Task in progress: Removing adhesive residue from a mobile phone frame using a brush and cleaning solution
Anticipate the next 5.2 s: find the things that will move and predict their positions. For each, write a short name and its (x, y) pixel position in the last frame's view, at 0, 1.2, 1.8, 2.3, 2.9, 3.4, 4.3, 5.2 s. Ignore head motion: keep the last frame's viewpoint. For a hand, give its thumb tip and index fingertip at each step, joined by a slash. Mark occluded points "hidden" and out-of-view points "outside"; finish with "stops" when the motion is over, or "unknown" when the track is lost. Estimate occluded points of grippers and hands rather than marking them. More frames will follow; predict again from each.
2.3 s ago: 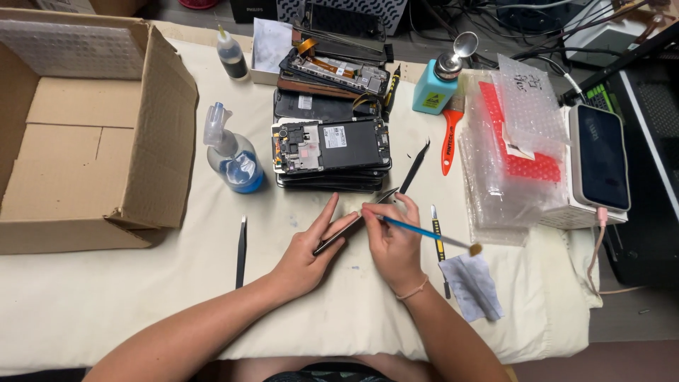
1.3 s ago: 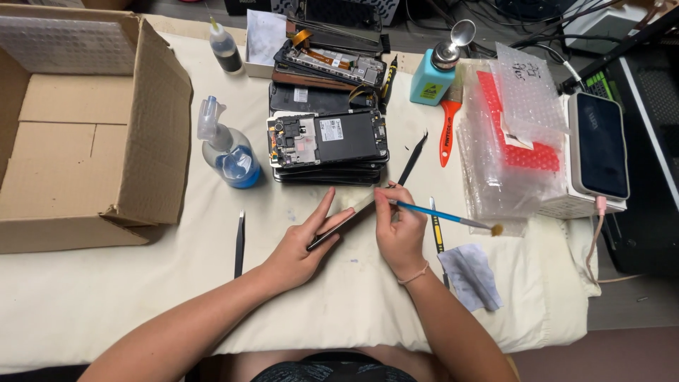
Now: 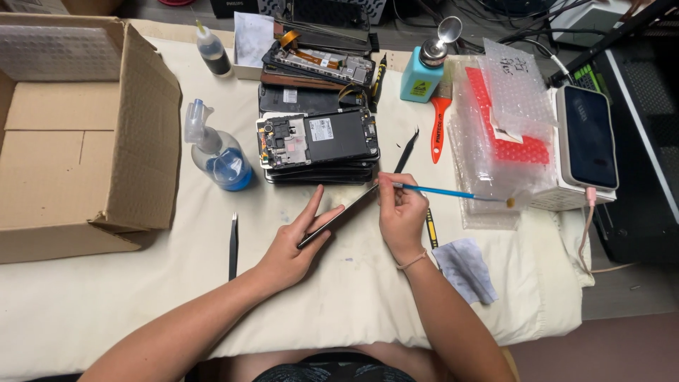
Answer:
black phone screen panel: (339, 215) (349, 211) (351, 210) (353, 208) (348, 212) (348, 213) (346, 222) (352, 217)
blue double-ended brush: (448, 192) (368, 266) (368, 285) (363, 277) (376, 261) (379, 252) (417, 192) (417, 192)
pale blue cleaning cloth: (465, 271) (465, 271) (465, 271) (465, 271) (465, 271) (465, 271) (474, 268) (329, 230)
left hand: (325, 232)/(323, 185) (329, 240)/(307, 181) (332, 238)/(328, 187) (329, 238)/(327, 187) (328, 236)/(326, 187) (331, 234)/(324, 186) (330, 242)/(317, 195) (328, 243)/(308, 193)
right hand: (384, 177)/(378, 177) (317, 238)/(316, 232) (310, 254)/(312, 250) (313, 247)/(315, 244) (328, 232)/(328, 231) (333, 227)/(334, 225) (483, 275)/(477, 270) (346, 246)/(333, 224)

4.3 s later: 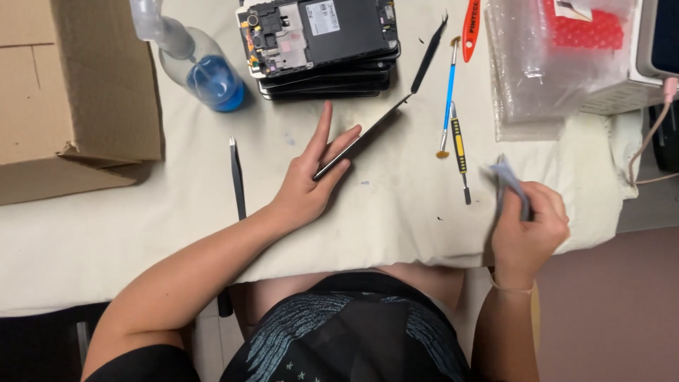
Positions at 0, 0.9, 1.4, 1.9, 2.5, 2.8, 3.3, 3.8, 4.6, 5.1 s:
black phone screen panel: (362, 137) (369, 131) (370, 129) (359, 133) (366, 145) (363, 140) (371, 132) (376, 141) (371, 142) (373, 135)
blue double-ended brush: (449, 98) (449, 98) (449, 98) (449, 98) (449, 98) (449, 98) (454, 98) outside outside (530, 15)
pale blue cleaning cloth: (509, 183) (341, 149) (327, 172) (378, 107) (458, 131) (527, 153) (536, 159) stops
left hand: (344, 162)/(325, 105) (341, 163)/(313, 104) (351, 171)/(303, 102) (344, 160)/(305, 98) (346, 170)/(291, 111) (329, 165)/(312, 93) (387, 171)/(369, 82) (406, 188)/(384, 107) (394, 197)/(385, 94) (384, 166)/(376, 89)
right hand: (520, 190)/(512, 185) (363, 166)/(346, 140) (349, 191)/(319, 176) (410, 127)/(382, 101) (489, 126)/(461, 103) (556, 180)/(573, 141) (444, 127)/(466, 122) outside outside (435, 23)/(418, 18)

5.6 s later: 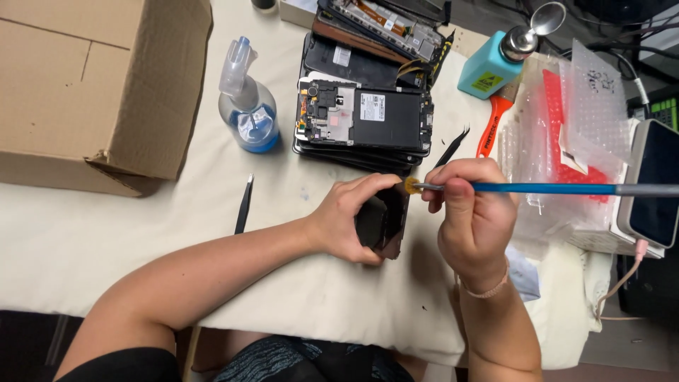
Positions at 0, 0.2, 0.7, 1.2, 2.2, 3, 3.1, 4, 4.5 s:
blue double-ended brush: (552, 188) (565, 194) (560, 208) (545, 273) (510, 351) (456, 355) (486, 347) (535, 144) (508, 132)
right hand: (457, 178)/(437, 185) (448, 191)/(428, 203) (463, 185)/(436, 191) (434, 247)/(419, 255) (457, 317)/(436, 281) (418, 325)/(407, 285) (425, 322)/(413, 282) (475, 149)/(445, 168) (466, 144)/(440, 167)

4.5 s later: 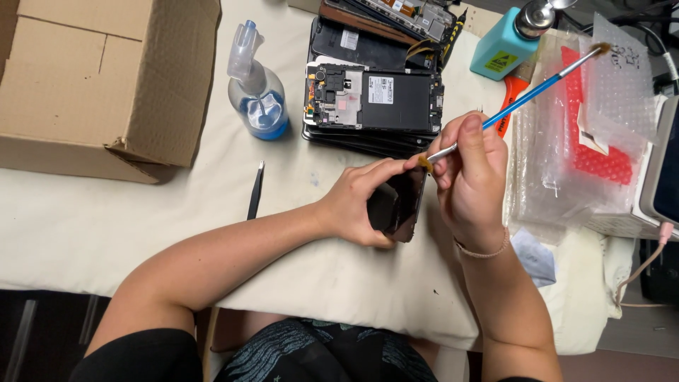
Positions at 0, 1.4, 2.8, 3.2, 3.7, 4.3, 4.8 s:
blue double-ended brush: (518, 104) (568, 160) (548, 208) (561, 272) (546, 209) (553, 149) (537, 109)
right hand: (475, 120)/(449, 146) (477, 157)/(450, 177) (449, 204)/(435, 222) (476, 211)/(450, 214) (462, 215)/(437, 222) (491, 147)/(459, 162) (487, 121)/(453, 144)

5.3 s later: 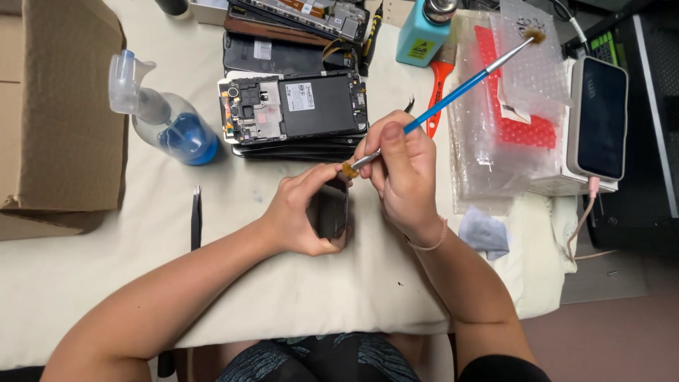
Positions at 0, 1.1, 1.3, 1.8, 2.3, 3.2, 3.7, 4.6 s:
blue double-ended brush: (446, 102) (465, 135) (460, 142) (452, 156) (465, 208) (441, 306) (425, 210) (428, 212)
right hand: (393, 121)/(368, 148) (382, 155)/(365, 183) (379, 173)/(365, 199) (376, 190)/(361, 210) (366, 222)/(371, 221) (350, 266)/(351, 272) (350, 246)/(333, 238) (354, 244)/(337, 242)

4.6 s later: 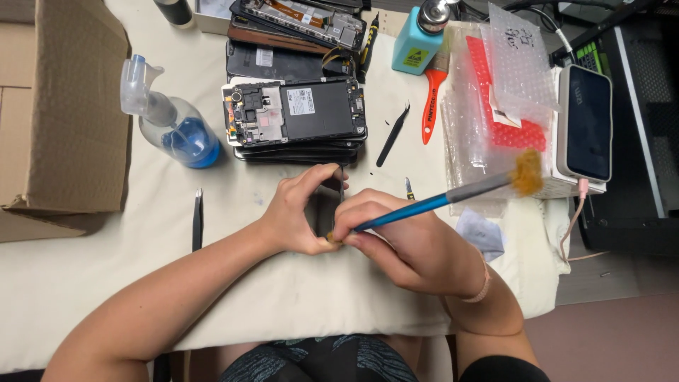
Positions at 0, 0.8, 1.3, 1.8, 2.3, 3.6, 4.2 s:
blue double-ended brush: (424, 205) (433, 98) (421, 90) (442, 98) (455, 147) (447, 173) (466, 193)
left hand: (348, 234)/(341, 174) (344, 233)/(343, 179) (344, 232)/(346, 173) (344, 229)/(344, 169) (342, 232)/(344, 172) (348, 254)/(345, 176) (347, 252)/(345, 173)
right hand: (355, 235)/(338, 235) (364, 155)/(354, 153) (361, 149)/(350, 146) (362, 155)/(351, 157) (352, 182)/(350, 183) (358, 204)/(353, 201) (356, 219)/(356, 219)

